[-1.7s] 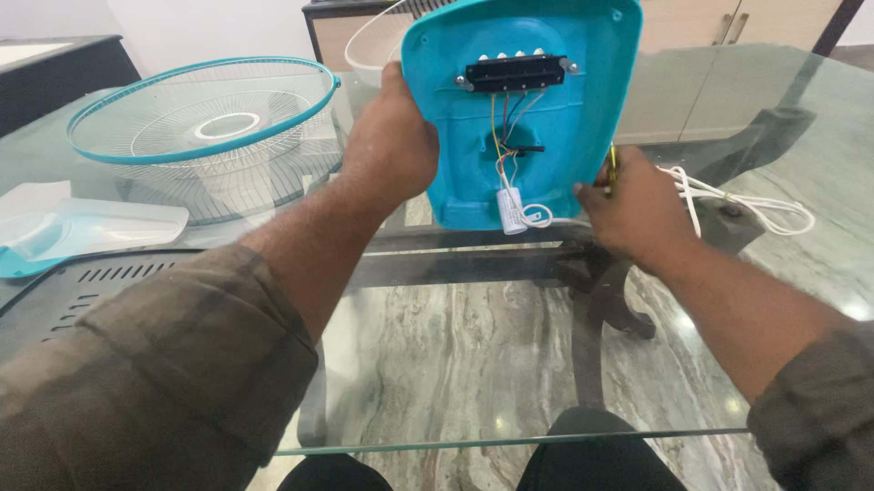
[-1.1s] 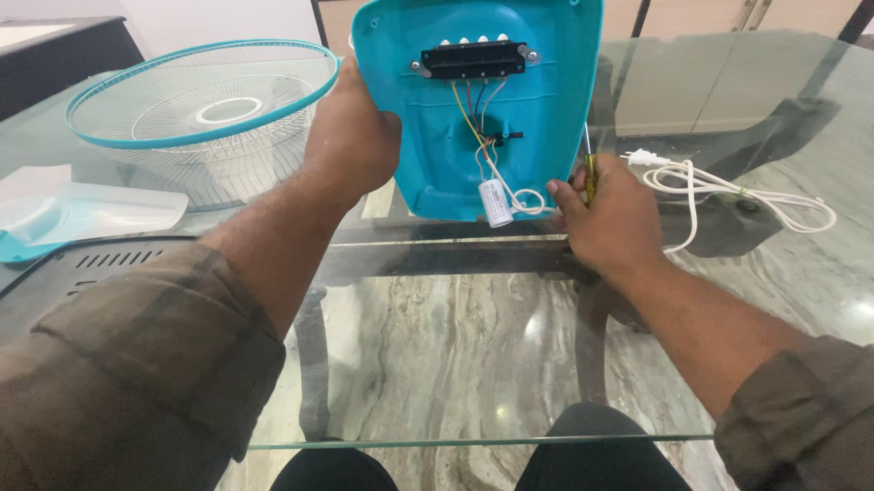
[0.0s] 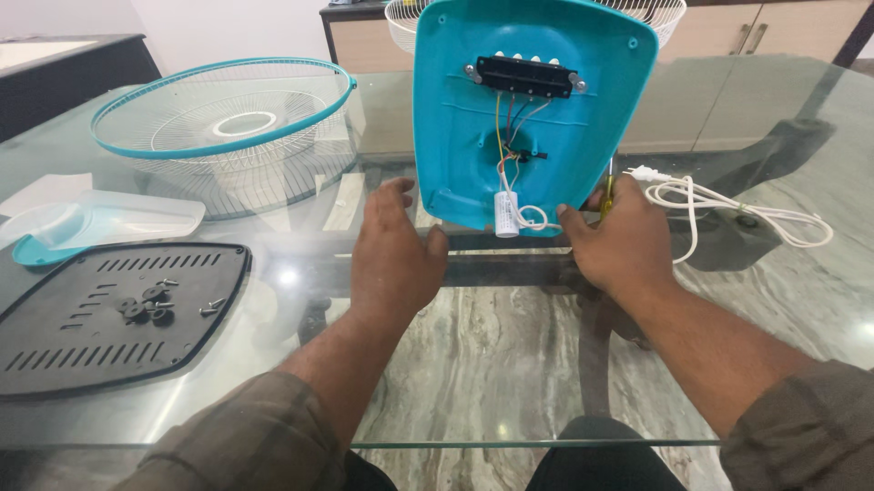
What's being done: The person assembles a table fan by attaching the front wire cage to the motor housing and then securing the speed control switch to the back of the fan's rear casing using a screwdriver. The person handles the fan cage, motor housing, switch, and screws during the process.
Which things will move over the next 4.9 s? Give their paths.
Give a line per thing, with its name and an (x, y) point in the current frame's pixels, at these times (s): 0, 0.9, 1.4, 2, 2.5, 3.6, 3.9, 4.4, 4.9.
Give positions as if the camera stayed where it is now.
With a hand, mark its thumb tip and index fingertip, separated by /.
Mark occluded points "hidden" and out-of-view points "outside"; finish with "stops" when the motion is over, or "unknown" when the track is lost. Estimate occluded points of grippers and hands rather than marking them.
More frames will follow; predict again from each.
yellow-handled screwdriver: (608, 194) (530, 253) (554, 230) (557, 228) (534, 246) (532, 243) (532, 247) (531, 251) (534, 257)
white cylindrical capacitor: (507, 214) (507, 214) (507, 214) (494, 212) (487, 201) (500, 188) (501, 192) (482, 200) (492, 201)
white power cord: (721, 206) (721, 206) (721, 206) (702, 212) (705, 211) stops
left hand: (437, 233)/(407, 183) (474, 254)/(468, 245) (477, 259)/(470, 223) (503, 234)/(477, 190) (494, 223)/(487, 188) (495, 202)/(502, 197) (504, 207)/(486, 186) (498, 220)/(469, 175) (485, 201)/(475, 187)
right hand: (563, 213)/(594, 208) (513, 267)/(545, 267) (540, 233)/(560, 223) (533, 215)/(546, 206) (508, 245)/(509, 234) (511, 262)/(513, 208) (513, 255)/(512, 200) (514, 268)/(497, 207) (513, 262)/(514, 215)

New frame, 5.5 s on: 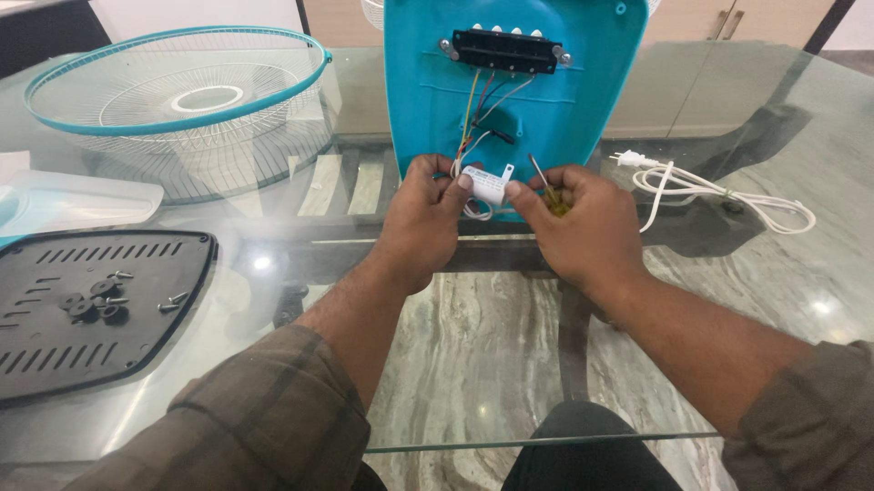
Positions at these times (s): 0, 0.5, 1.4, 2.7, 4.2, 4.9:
yellow-handled screwdriver: (552, 194) (562, 179) (553, 175) (511, 203) (253, 292) (259, 291)
white cylindrical capacitor: (485, 185) (506, 171) (507, 157) (496, 185) (502, 194) (502, 194)
left hand: (468, 177)/(463, 174) (468, 177)/(467, 168) (498, 193)/(474, 174) (471, 230)/(453, 209) (107, 300)/(97, 282) (143, 320)/(156, 306)
right hand: (509, 198)/(531, 196) (514, 182)/(522, 159) (517, 167)/(525, 148) (491, 196)/(501, 159) (247, 306)/(259, 292) (252, 305)/(265, 290)

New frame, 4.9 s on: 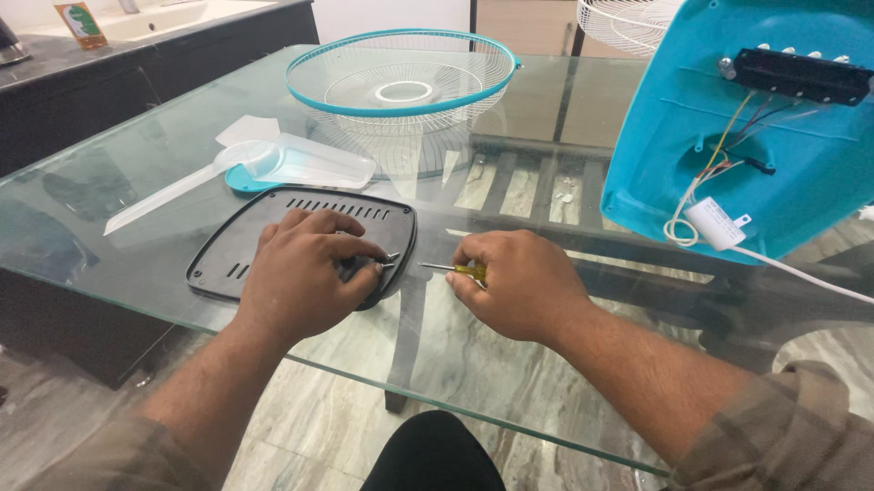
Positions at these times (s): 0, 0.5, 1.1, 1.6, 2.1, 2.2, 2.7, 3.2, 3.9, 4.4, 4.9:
yellow-handled screwdriver: (462, 270) (462, 269) (461, 269) (466, 270) (508, 293) (527, 296) (699, 291) (787, 294) (689, 295) (667, 289) (672, 290)
left hand: (369, 273)/(375, 263) (360, 260)/(360, 239) (333, 239)/(333, 222) (371, 255)/(373, 239) (353, 237)/(337, 233) (352, 236)/(332, 230) (402, 240)/(389, 224) (594, 301)/(592, 280) (444, 234)/(442, 221) (363, 268)/(369, 265) (390, 272)/(383, 270)
right hand: (456, 281)/(464, 270) (457, 281)/(463, 271) (456, 278)/(464, 269) (458, 280)/(466, 271) (497, 304)/(501, 294) (516, 306)/(521, 297) (670, 304)/(682, 283) (756, 299)/(772, 297) (705, 310)/(681, 277) (685, 312)/(673, 282) (688, 306)/(675, 282)

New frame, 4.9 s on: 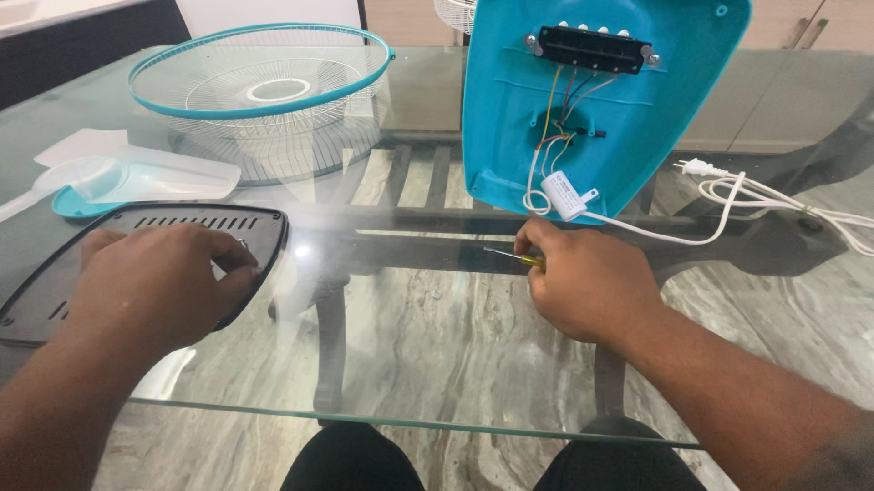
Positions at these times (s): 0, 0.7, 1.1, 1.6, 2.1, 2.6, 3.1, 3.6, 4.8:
yellow-handled screwdriver: (524, 259) (605, 189) (607, 190) (609, 167) (613, 169) (605, 166) (617, 167) (617, 168) (629, 171)
white cylindrical capacitor: (564, 195) (554, 192) (569, 184) (565, 157) (566, 155) (563, 151) (600, 143) (598, 142) (606, 160)
small metal screw: hidden (539, 166) (526, 170) (526, 174) (553, 190) (543, 172) hidden hidden hidden
left hand: (243, 283)/(239, 281) (536, 174)/(530, 169) (519, 176)/(514, 176) (523, 177)/(516, 178) (545, 199)/(539, 195) (538, 177)/(532, 176) (606, 150)/(595, 156) (601, 151)/(586, 157) (611, 138)/(592, 163)
right hand: (537, 272)/(528, 251) (561, 207)/(586, 221) (567, 194)/(588, 187) (571, 169)/(590, 155) (573, 168)/(589, 148) (573, 161)/(587, 149) (571, 166)/(594, 153) (584, 161)/(596, 154) (592, 170)/(605, 158)

